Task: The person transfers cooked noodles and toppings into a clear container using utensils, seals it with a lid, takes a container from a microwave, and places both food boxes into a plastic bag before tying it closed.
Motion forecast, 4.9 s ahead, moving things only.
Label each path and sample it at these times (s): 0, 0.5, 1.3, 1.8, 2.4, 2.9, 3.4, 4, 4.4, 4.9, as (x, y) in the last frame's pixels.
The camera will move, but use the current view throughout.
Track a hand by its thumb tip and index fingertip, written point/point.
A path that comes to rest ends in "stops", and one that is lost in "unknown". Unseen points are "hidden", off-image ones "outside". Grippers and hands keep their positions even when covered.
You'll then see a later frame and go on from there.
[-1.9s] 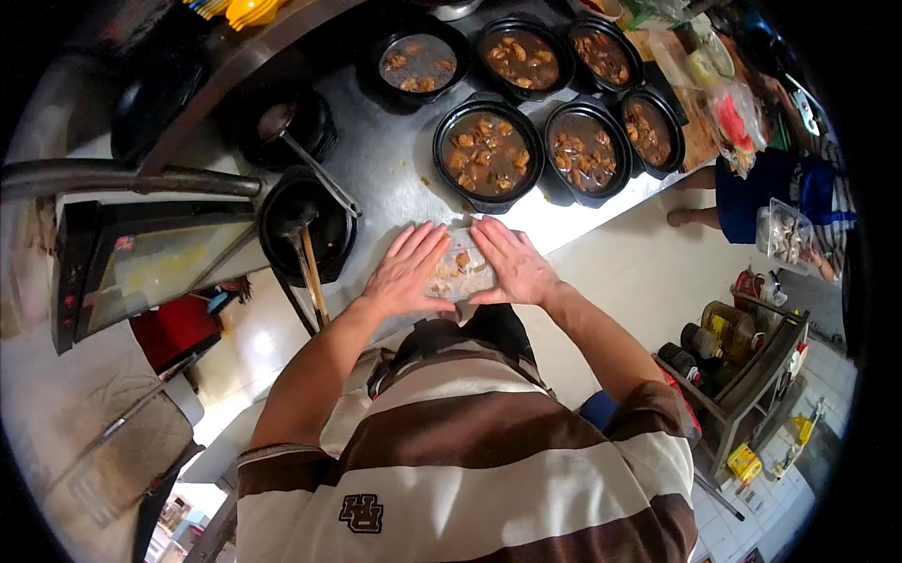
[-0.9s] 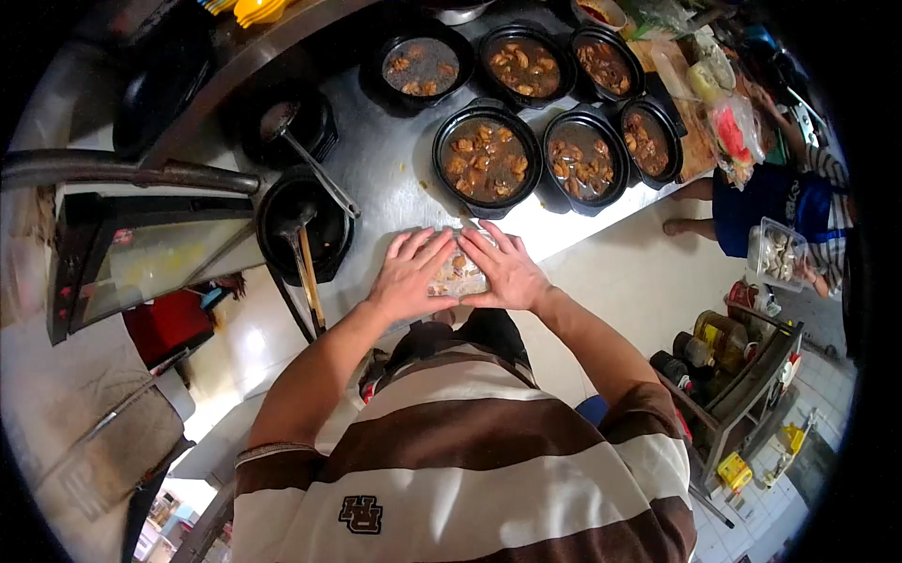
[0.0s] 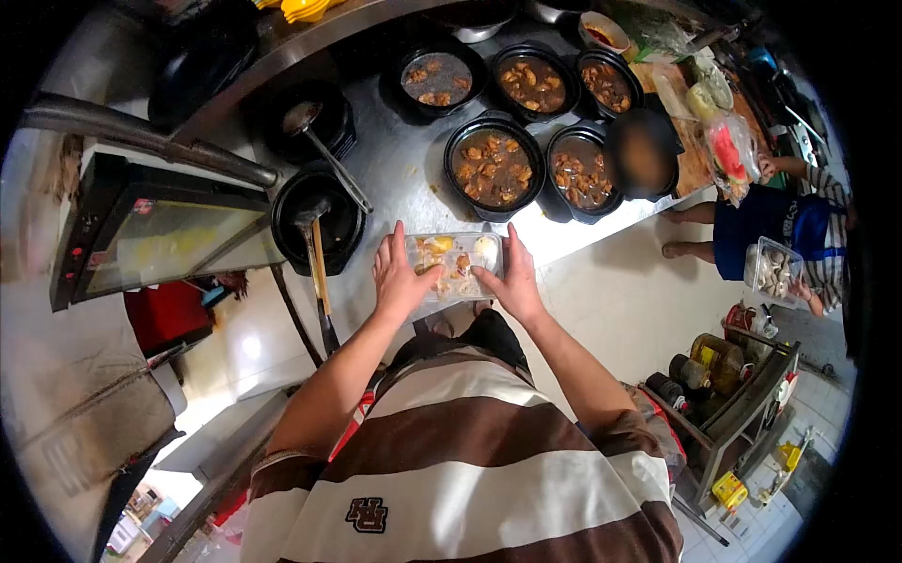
clear lidded food container: (454, 267) (452, 267) (289, 319) (127, 420) (129, 457) (155, 457) (159, 461) (159, 461) hidden hidden
beige door curtain: (87, 419) (87, 419) (87, 419) (87, 419) (73, 427) (52, 382) (57, 391) (84, 464) hidden hidden
left hand: (439, 270)/(396, 223) (434, 268)/(399, 241) (314, 352)/(303, 334) (161, 433)/(164, 417) (155, 463)/(160, 458) (174, 453)/(182, 454) (186, 458)/(191, 454) (163, 432)/(173, 437) (175, 428)/(190, 438) (322, 367)/(317, 368)
right hand: (478, 272)/(515, 226) (479, 268)/(507, 236) (397, 301)/(400, 277) (156, 375)/(150, 361) (115, 470)/(117, 473) (62, 414)/(67, 419) (68, 417)/(70, 421) (122, 440)/(136, 450) (191, 497)/(217, 489) outside

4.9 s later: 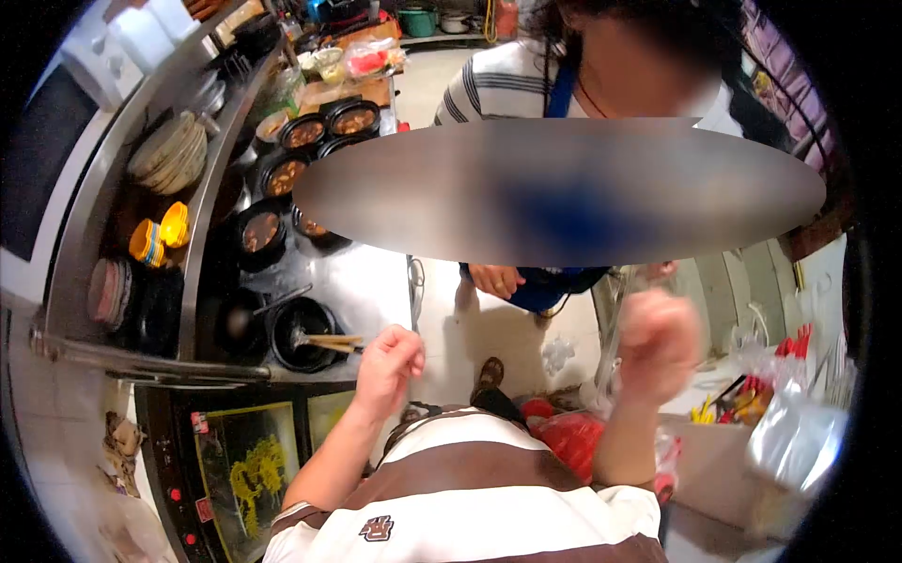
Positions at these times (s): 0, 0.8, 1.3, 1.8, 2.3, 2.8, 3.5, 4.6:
white foam takeout box: hidden hidden hidden (41, 179) (41, 179) (29, 220) (24, 217) (332, 108)
left hand: (411, 337)/(414, 347) (384, 126)/(375, 123) (105, 72)/(78, 93) (117, 36)/(89, 72) unknown
right hand: (668, 328)/(643, 337) (482, 146)/(480, 151) (411, 87)/(412, 90) (358, 44)/(365, 42) (144, 56)/(126, 61) (23, 192)/(37, 187) (22, 192)/(30, 191) (329, 70)/(310, 77)

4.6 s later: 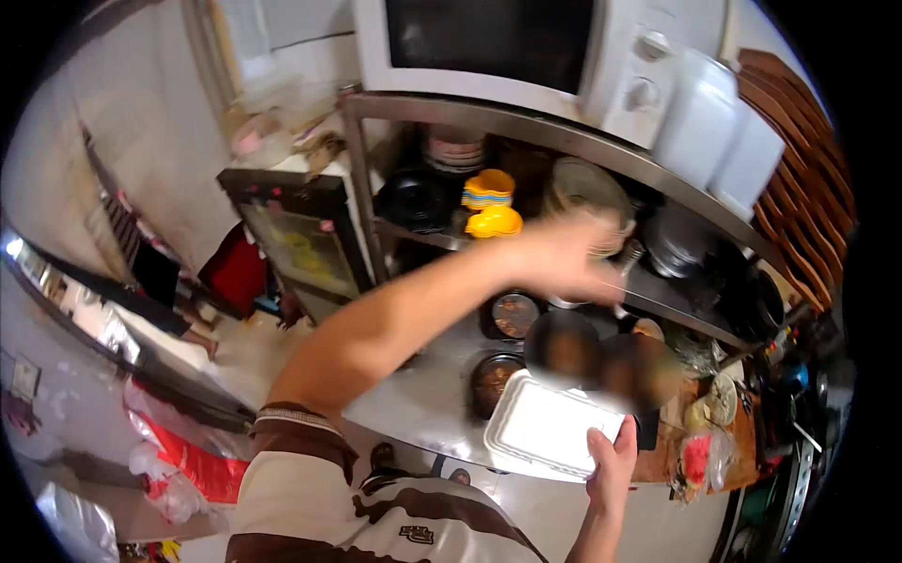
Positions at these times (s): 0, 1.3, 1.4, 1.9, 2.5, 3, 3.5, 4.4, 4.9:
white foam takeout box: (555, 426) (310, 302) (313, 298) (316, 288) (272, 249) (237, 262) (173, 238) (126, 258) (111, 341)
white printed plastic bag: hidden hidden hidden hidden hidden (252, 196) (222, 206) (108, 302) (97, 310)
wrapped disposable chopsticks: hidden hidden hidden hidden (261, 210) (235, 217) (192, 209) (131, 242) (103, 333)
clear round plastic tub: (262, 137) (257, 130) (265, 126) (331, 106) (331, 106) (331, 106) (331, 106) hidden hidden
left hand: (612, 292)/(607, 229) (242, 147)/(243, 156) (249, 135)/(249, 143) (305, 139)/(306, 134) (232, 268)/(241, 263) (243, 219)/(243, 217) (211, 218)/(212, 223) (96, 306)/(97, 310) (88, 320)/(91, 319)
right hand: (594, 433)/(609, 405) (293, 296)/(311, 287) (295, 293)/(313, 284) (297, 280)/(319, 272) (263, 232)/(267, 222) (213, 244)/(241, 243) (164, 228)/(170, 221) (118, 245)/(121, 254) (99, 333)/(103, 339)

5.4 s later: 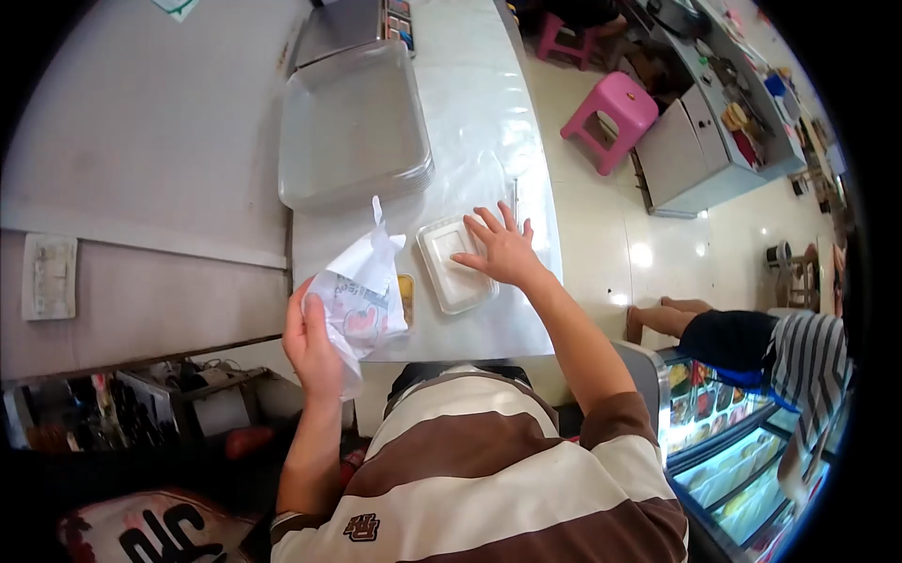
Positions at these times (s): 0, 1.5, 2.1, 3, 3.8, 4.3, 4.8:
white foam takeout box: (457, 263) hidden (452, 245) stops
white printed plastic bag: (355, 298) (471, 311) (488, 302) (497, 314) (505, 301) (466, 298) (470, 316)
left hand: (311, 300)/(320, 282) (420, 322)/(422, 296) (449, 316)/(445, 312) (441, 362)/(441, 320) (450, 315)/(454, 315) (459, 329)/(458, 316) (418, 336)/(409, 333)
right hand: (460, 258)/(479, 216) (536, 441)/(514, 437) (550, 435)/(551, 439) (505, 257)/(500, 248) (511, 279)/(515, 259) (479, 326)/(475, 320) (535, 276)/(518, 283)

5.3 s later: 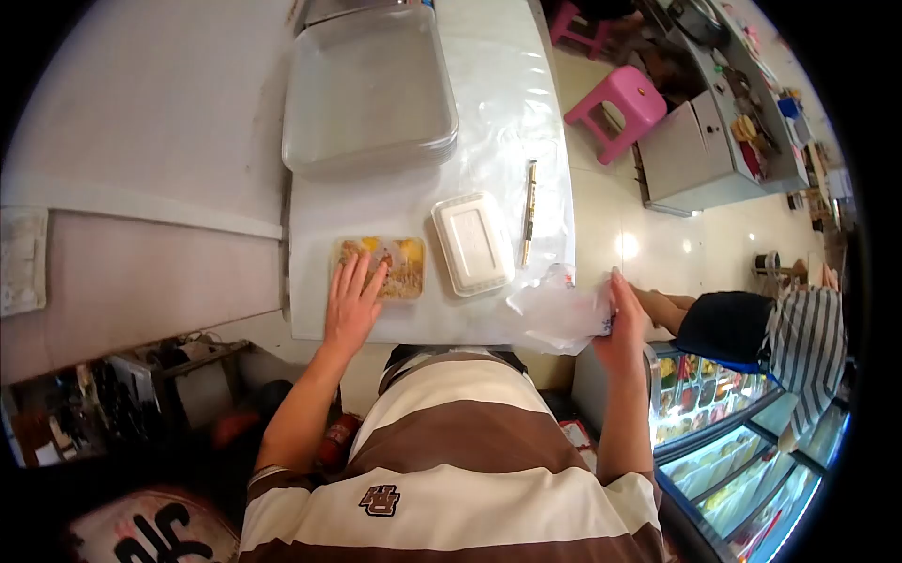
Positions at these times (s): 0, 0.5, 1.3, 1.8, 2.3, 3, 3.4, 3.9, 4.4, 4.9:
clear lidded food container: (378, 269) (363, 206) (363, 206) (363, 206) (363, 206) (363, 206) (363, 206) (363, 206) (363, 206) (366, 217)
white foam takeout box: (472, 243) (466, 239) (494, 178) stops
white printed plastic bag: (561, 310) (441, 356) (544, 313) (485, 338) (466, 313) (440, 286) (413, 286) (396, 284) (371, 280) (344, 263)
left hand: (376, 300)/(384, 263) (459, 297)/(486, 277) (477, 294)/(483, 276) (441, 312)/(446, 275) (428, 293)/(433, 282) (417, 312)/(428, 281) (392, 307)/(394, 290) (387, 328)/(406, 294) (340, 276)/(332, 257) (326, 227)/(334, 223)
right hand: (613, 278)/(604, 275) (526, 340)/(536, 333) (544, 304)/(545, 286) (512, 293)/(497, 274) (493, 315)/(478, 299) (469, 299)/(457, 284) (471, 316)/(463, 302) (448, 349)/(436, 331) (458, 318)/(446, 292) (405, 218)/(407, 213)

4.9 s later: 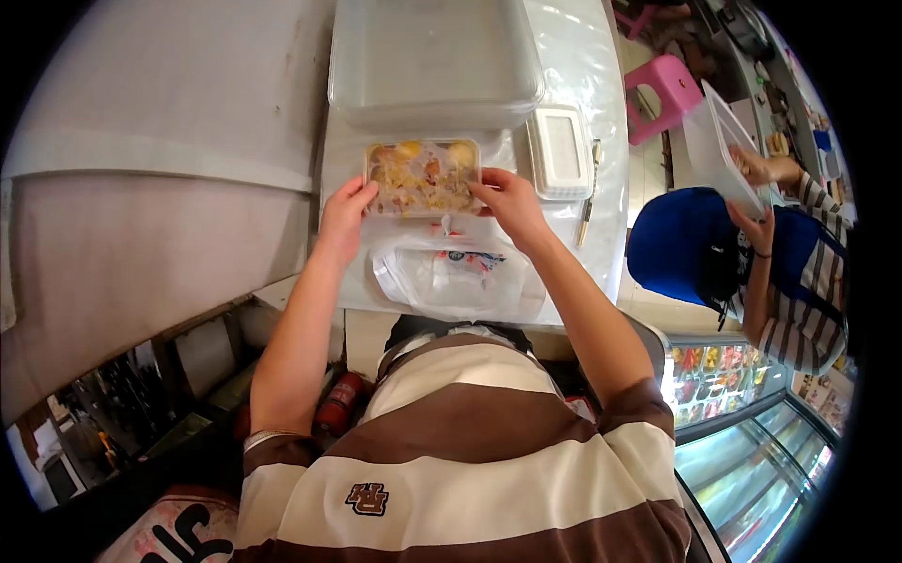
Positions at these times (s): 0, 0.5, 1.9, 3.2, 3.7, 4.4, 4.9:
clear lidded food container: (421, 177) (459, 277) hidden hidden hidden hidden hidden
white foam takeout box: (560, 152) (560, 152) (461, 281) (459, 298) stops
white printed plastic bag: (454, 277) (454, 277) (454, 277) (454, 277) (454, 277) (468, 345) (453, 340)
wrapped disposable chopsticks: (589, 194) (589, 194) (589, 194) (592, 190) (503, 243) (487, 290) (434, 285)
left hand: (373, 184)/(381, 180) (416, 278)/(420, 265) (424, 279)/(414, 253) (335, 274)/(339, 264) (508, 327)/(534, 293) (458, 302)/(468, 292) (343, 276)/(334, 242)
right hand: (472, 185)/(470, 178) (513, 296)/(513, 281) (505, 289)/(515, 268) (593, 218)/(603, 222) (547, 344)/(558, 329) (566, 344)/(580, 310) (542, 353)/(552, 345)

